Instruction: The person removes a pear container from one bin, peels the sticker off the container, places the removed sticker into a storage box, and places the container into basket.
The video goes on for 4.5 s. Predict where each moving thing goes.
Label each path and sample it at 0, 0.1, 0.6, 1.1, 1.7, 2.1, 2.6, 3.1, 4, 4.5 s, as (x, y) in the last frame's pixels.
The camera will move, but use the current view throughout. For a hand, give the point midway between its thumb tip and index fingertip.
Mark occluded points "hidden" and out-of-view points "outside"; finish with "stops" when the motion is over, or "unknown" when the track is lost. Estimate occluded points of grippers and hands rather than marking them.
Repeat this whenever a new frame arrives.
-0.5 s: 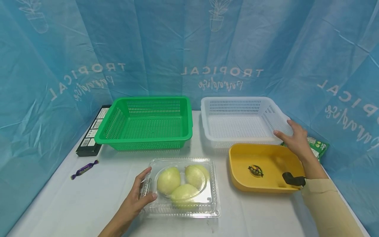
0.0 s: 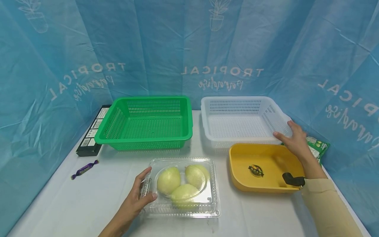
clear plastic container of pears: (182, 187) (182, 187) (182, 187) (182, 187) (183, 186) (185, 186) (185, 183) (184, 177) (195, 152) (201, 138)
left hand: (151, 179) (151, 178) (150, 178) (150, 177) (152, 177) (155, 177) (155, 174) (153, 168) (162, 143) (167, 128)

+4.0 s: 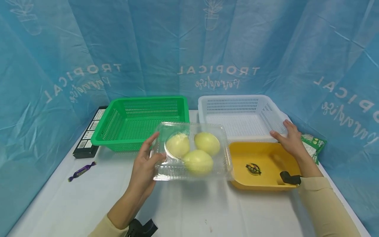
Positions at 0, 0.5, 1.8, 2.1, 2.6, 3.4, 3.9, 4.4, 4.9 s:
clear plastic container of pears: (192, 151) (198, 137) (213, 114) (218, 109) (225, 110) (230, 116) (232, 119) stops
left hand: (159, 143) (163, 129) (184, 104) (190, 100) (198, 98) (210, 103) (210, 105) (212, 107) (214, 109)

